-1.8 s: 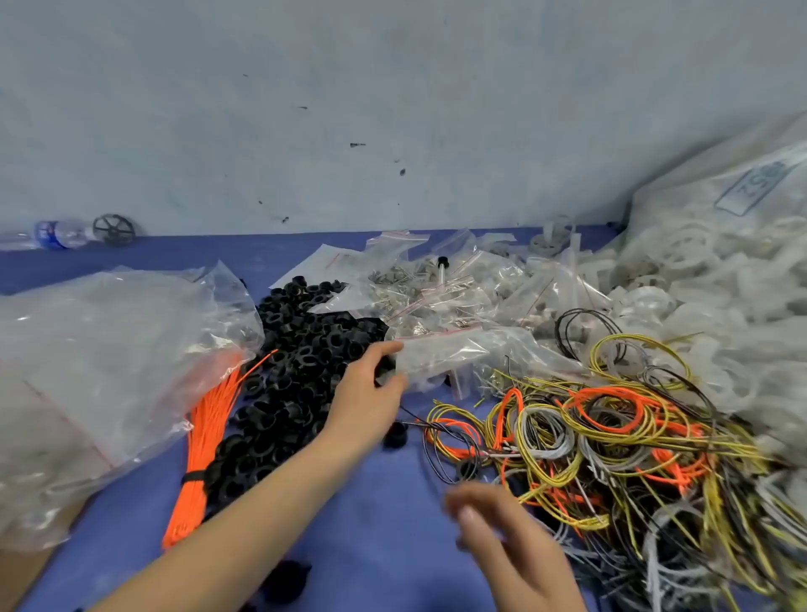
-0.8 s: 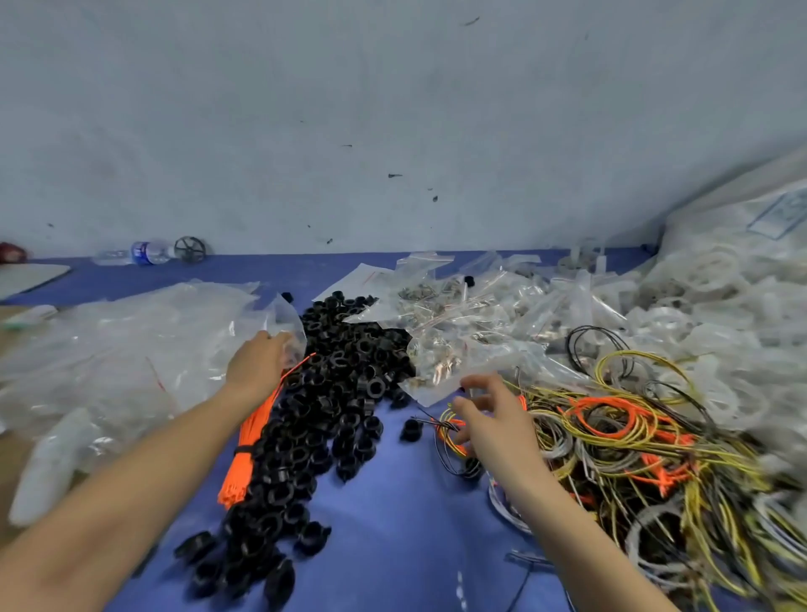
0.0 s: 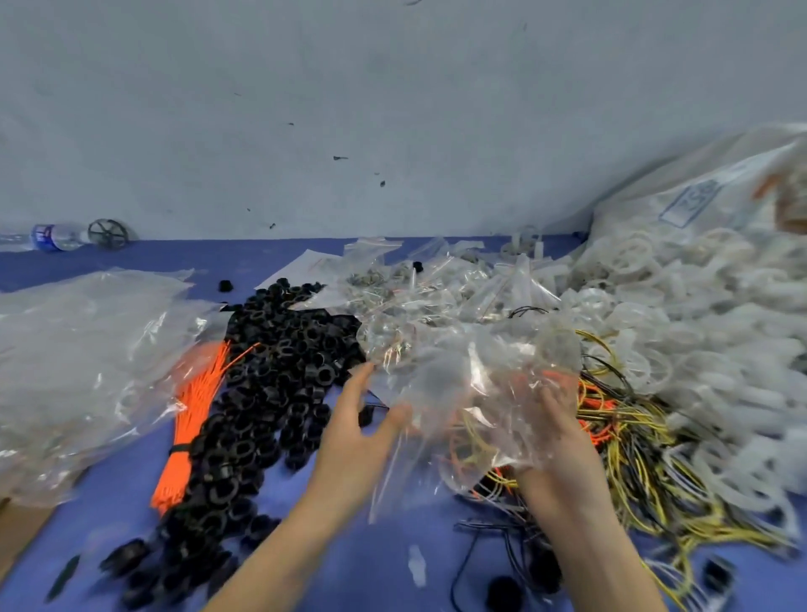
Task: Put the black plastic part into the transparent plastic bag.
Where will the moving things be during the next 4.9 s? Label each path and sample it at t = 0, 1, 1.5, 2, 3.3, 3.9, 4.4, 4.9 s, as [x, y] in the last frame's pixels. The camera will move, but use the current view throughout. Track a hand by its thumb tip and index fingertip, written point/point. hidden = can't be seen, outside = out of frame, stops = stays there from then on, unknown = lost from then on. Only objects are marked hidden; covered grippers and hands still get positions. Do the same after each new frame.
transparent zip bag: [467, 410] [307, 382] [203, 364] [358, 407] [390, 454] [376, 455] [362, 451] [363, 451]
black plastic ring part: [366, 415] [366, 415] [406, 438] [466, 472] [388, 487] [378, 485] [371, 479] [372, 478]
coiled orange zip tie: [454, 407] [454, 407] [454, 407] hidden hidden hidden [457, 337] [473, 338]

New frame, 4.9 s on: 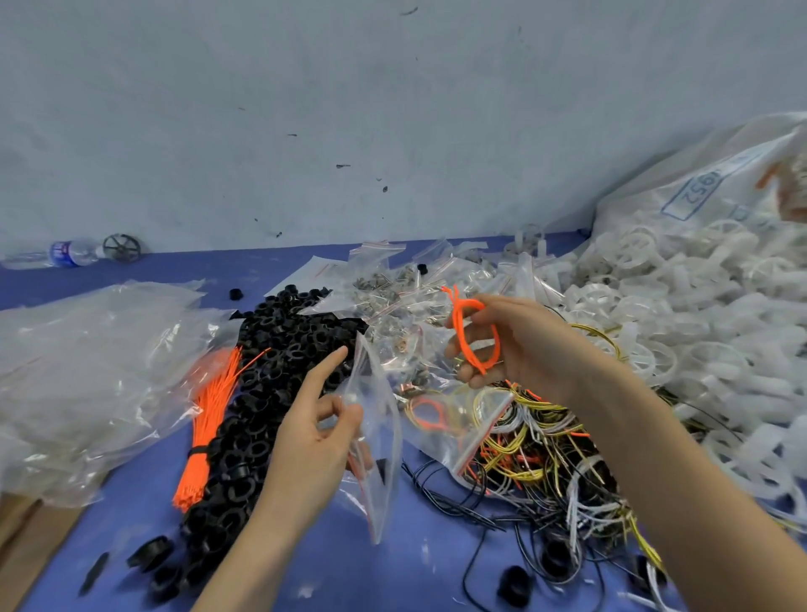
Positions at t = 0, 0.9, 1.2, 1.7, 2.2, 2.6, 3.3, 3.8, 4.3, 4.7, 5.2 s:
transparent zip bag: [372, 442] [395, 448] [380, 438] [393, 447] [377, 434] [401, 507] [341, 389] [398, 418] [389, 473] [406, 454] [416, 458]
black plastic ring part: [382, 471] [377, 464] [375, 461] [375, 460] [375, 459] hidden hidden [408, 446] hidden hidden hidden
coiled orange zip tie: [474, 333] [399, 450] [382, 455] [390, 462] [380, 458] [387, 471] [339, 398] [424, 431] [359, 525] [407, 491] [411, 490]
coiled black cord: [448, 495] [448, 495] [448, 495] [450, 465] [462, 440] [414, 433] [411, 445] [410, 449] [397, 476] [387, 500] [390, 502]
coiled white cord: [473, 478] [473, 478] [473, 478] [473, 478] [473, 478] [473, 478] [473, 478] [473, 478] [457, 465] [495, 445] [573, 403]
left hand: [355, 401]/[357, 345] [368, 374]/[389, 353] [353, 371]/[374, 353] [366, 380]/[387, 354] [347, 378]/[356, 337] [418, 390]/[415, 369] [413, 405]/[440, 382] [334, 368]/[359, 350] [335, 376]/[370, 344] [355, 377]/[381, 354] [371, 377]/[398, 350]
right hand: [466, 323]/[444, 327] [425, 405]/[406, 380] [448, 502]/[450, 512] [447, 495]/[445, 487] [473, 455]/[463, 452] [426, 401]/[408, 392] [377, 403]/[354, 399] [517, 334]/[504, 335] [468, 489]/[452, 473] [461, 486]/[457, 487] [585, 369]/[568, 383]

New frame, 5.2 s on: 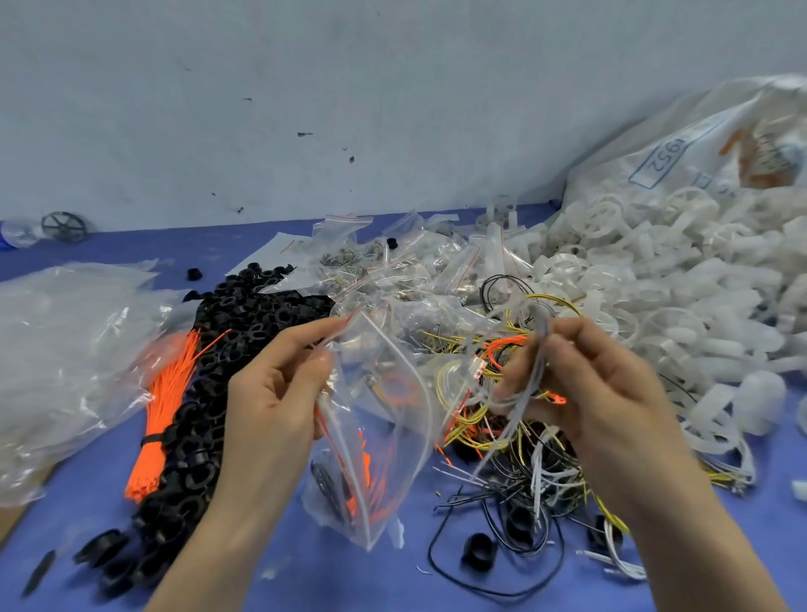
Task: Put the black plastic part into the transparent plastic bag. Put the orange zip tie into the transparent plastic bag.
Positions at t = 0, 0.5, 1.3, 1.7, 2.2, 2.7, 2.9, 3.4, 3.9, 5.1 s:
transparent zip bag: [372, 435] [368, 494] [374, 475] [318, 407] [348, 477] [415, 508] [413, 502] [415, 511] [392, 485] [406, 438]
coiled orange zip tie: [363, 469] [341, 496] [336, 471] [329, 443] [336, 458] hidden hidden hidden [345, 482] [366, 456]
coiled white cord: [530, 372] [366, 505] [353, 463] [320, 433] [353, 445] [360, 504] [356, 504] [366, 506] [366, 477] hidden
small zip bag of metal hardware: [454, 391] [454, 391] [454, 391] [426, 397] [448, 305] [416, 281] [373, 310] [402, 350] [445, 395] [407, 461]
left hand: [323, 354]/[350, 325] [386, 378]/[417, 352] [343, 361]/[366, 343] [265, 338]/[281, 309] [307, 390]/[340, 404] [441, 365]/[447, 399] [420, 366]/[420, 414] [398, 424]/[434, 342] [387, 402]/[392, 416] [367, 387]/[363, 413]
right hand: [541, 337]/[524, 352] [370, 411]/[364, 412] [363, 423]/[314, 396] [468, 391]/[446, 390] [474, 189]/[469, 188] [478, 163]/[482, 175] [417, 290]/[425, 293] [409, 354]/[412, 339] [460, 418]/[427, 384] [601, 259]/[597, 257]

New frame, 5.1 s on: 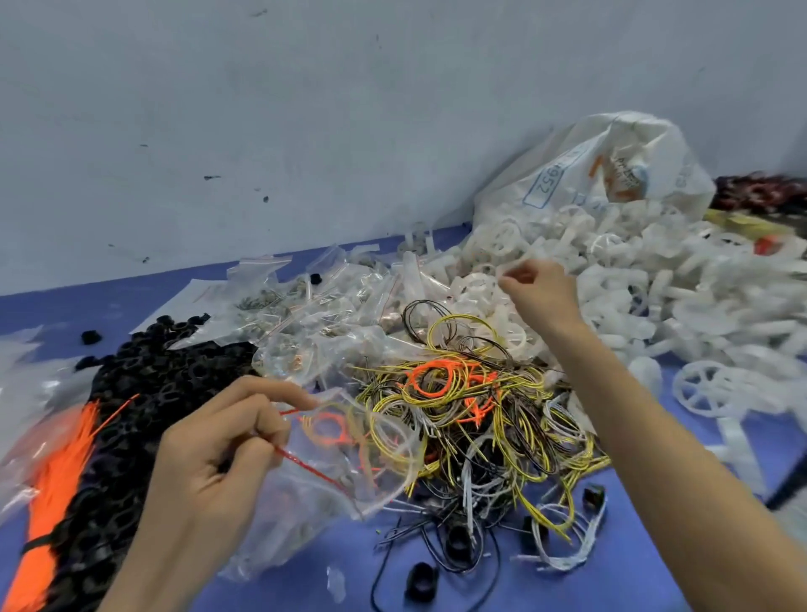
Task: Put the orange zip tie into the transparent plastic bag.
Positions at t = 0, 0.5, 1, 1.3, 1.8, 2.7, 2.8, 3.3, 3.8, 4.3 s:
transparent zip bag: [322, 486] [336, 503] [310, 497] [313, 488] [286, 510] [266, 518] [270, 528] [317, 489] [340, 445] [337, 432]
coiled orange zip tie: [280, 515] [288, 509] [275, 514] [275, 514] [261, 515] [239, 523] hidden hidden hidden hidden
small zip bag of metal hardware: [303, 517] [323, 528] [310, 528] [294, 544] [275, 550] [247, 560] [248, 563] hidden hidden hidden
white plastic wheel: hidden [540, 330] [512, 276] [475, 275] [342, 411] [325, 456] [337, 454] [353, 442] [351, 412] [344, 428]
left hand: [275, 441]/[275, 469] [285, 447]/[284, 481] [252, 444]/[262, 457] [276, 430]/[288, 438] [258, 431]/[273, 443] [241, 440]/[253, 461] [259, 441]/[273, 465] [288, 451]/[301, 487] [299, 456]/[311, 483] [367, 455]/[333, 454]
right hand: [499, 280]/[497, 277] [506, 338]/[523, 329] [533, 275]/[533, 263] [476, 255]/[471, 253] [332, 371]/[298, 393] [314, 442]/[279, 431] [318, 437]/[291, 424] [372, 438]/[320, 403] [361, 397]/[345, 371] [363, 399]/[349, 380]

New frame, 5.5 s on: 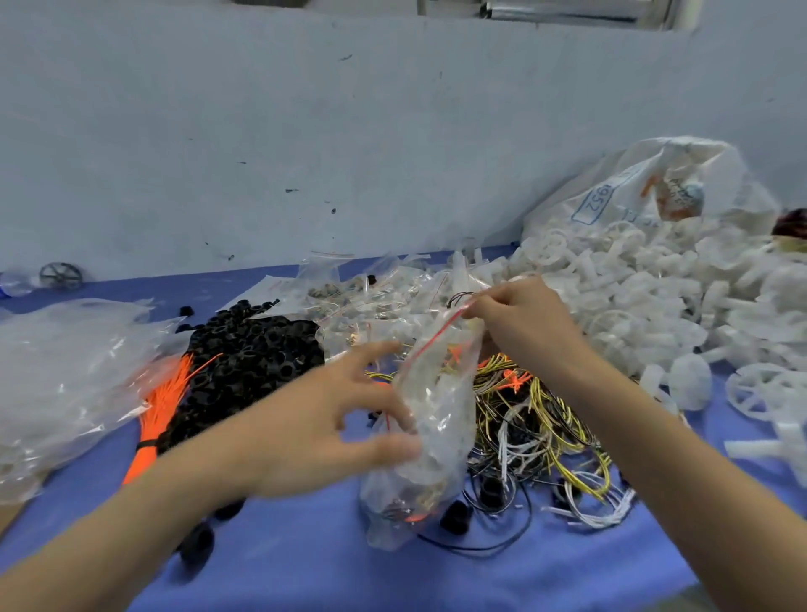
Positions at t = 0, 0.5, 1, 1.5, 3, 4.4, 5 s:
transparent zip bag: [426, 429] [390, 368] [389, 423] [408, 467] [405, 477] [402, 492] [406, 484]
coiled orange zip tie: hidden [333, 467] [337, 512] [339, 516] [338, 513] [331, 517] [329, 517]
small zip bag of metal hardware: [410, 502] [351, 450] [356, 502] [360, 510] [362, 514] [359, 529] [358, 525]
white plastic wheel: [422, 448] [400, 391] [409, 442] [432, 480] [432, 486] [424, 496] [423, 496]
left hand: [420, 458]/[429, 424] [328, 286]/[325, 297] [310, 357]/[347, 299] [386, 380]/[406, 284] [399, 399]/[389, 410] [422, 422]/[400, 429] [413, 412]/[361, 428]
right hand: [475, 303]/[460, 327] [497, 290]/[478, 269] [477, 338]/[476, 339] [384, 385]/[383, 384] [404, 404]/[401, 403] [413, 429]/[429, 438] [420, 425]/[489, 431]

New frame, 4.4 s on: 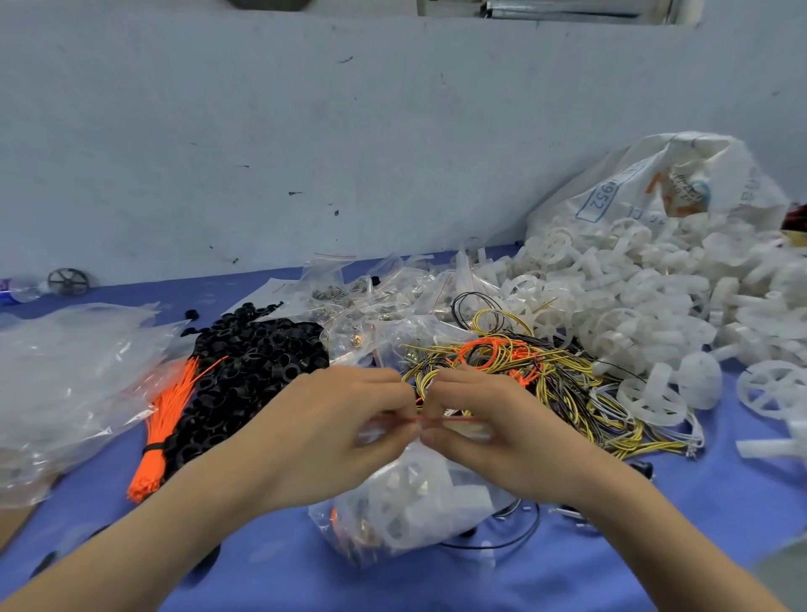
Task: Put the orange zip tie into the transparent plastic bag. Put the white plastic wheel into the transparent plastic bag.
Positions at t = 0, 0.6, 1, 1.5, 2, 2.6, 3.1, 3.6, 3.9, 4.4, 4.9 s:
transparent zip bag: [406, 495] [409, 486] [404, 483] [403, 489] [384, 509] [400, 499] [384, 435] [361, 441] [347, 387] [295, 247] [295, 247]
black plastic ring part: hidden hidden hidden hidden hidden hidden hidden [325, 486] [320, 420] hidden hidden
coiled orange zip tie: [335, 520] [332, 520] [327, 522] [328, 527] hidden hidden [328, 524] [342, 484] [330, 418] [289, 259] hidden
coiled black cord: hidden hidden hidden hidden hidden hidden hidden [366, 461] [356, 408] hidden hidden
white plastic wheel: [429, 498] [428, 498] [423, 500] [422, 503] [406, 510] [414, 513] [401, 459] [397, 468] [378, 410] hidden hidden
transparent zip bag: hidden hidden hidden hidden hidden hidden hidden hidden [149, 359] [146, 387] [273, 284]
left hand: [426, 423]/[403, 431] [417, 414]/[364, 430] [361, 412]/[308, 426] [342, 425]/[278, 440] [437, 446]/[399, 457] [350, 439]/[311, 472] [393, 444]/[393, 396] [350, 463]/[378, 465] [341, 391]/[342, 397] [185, 362]/[176, 361] [284, 326]/[329, 253]
right hand: [417, 431]/[433, 440] [424, 427]/[494, 432] [459, 413]/[520, 429] [480, 422]/[534, 434] [434, 436]/[438, 443] [468, 430]/[465, 437] [412, 428]/[401, 422] [414, 358]/[400, 364] [408, 389]/[398, 392] [411, 385]/[398, 384] [421, 358]/[391, 369]

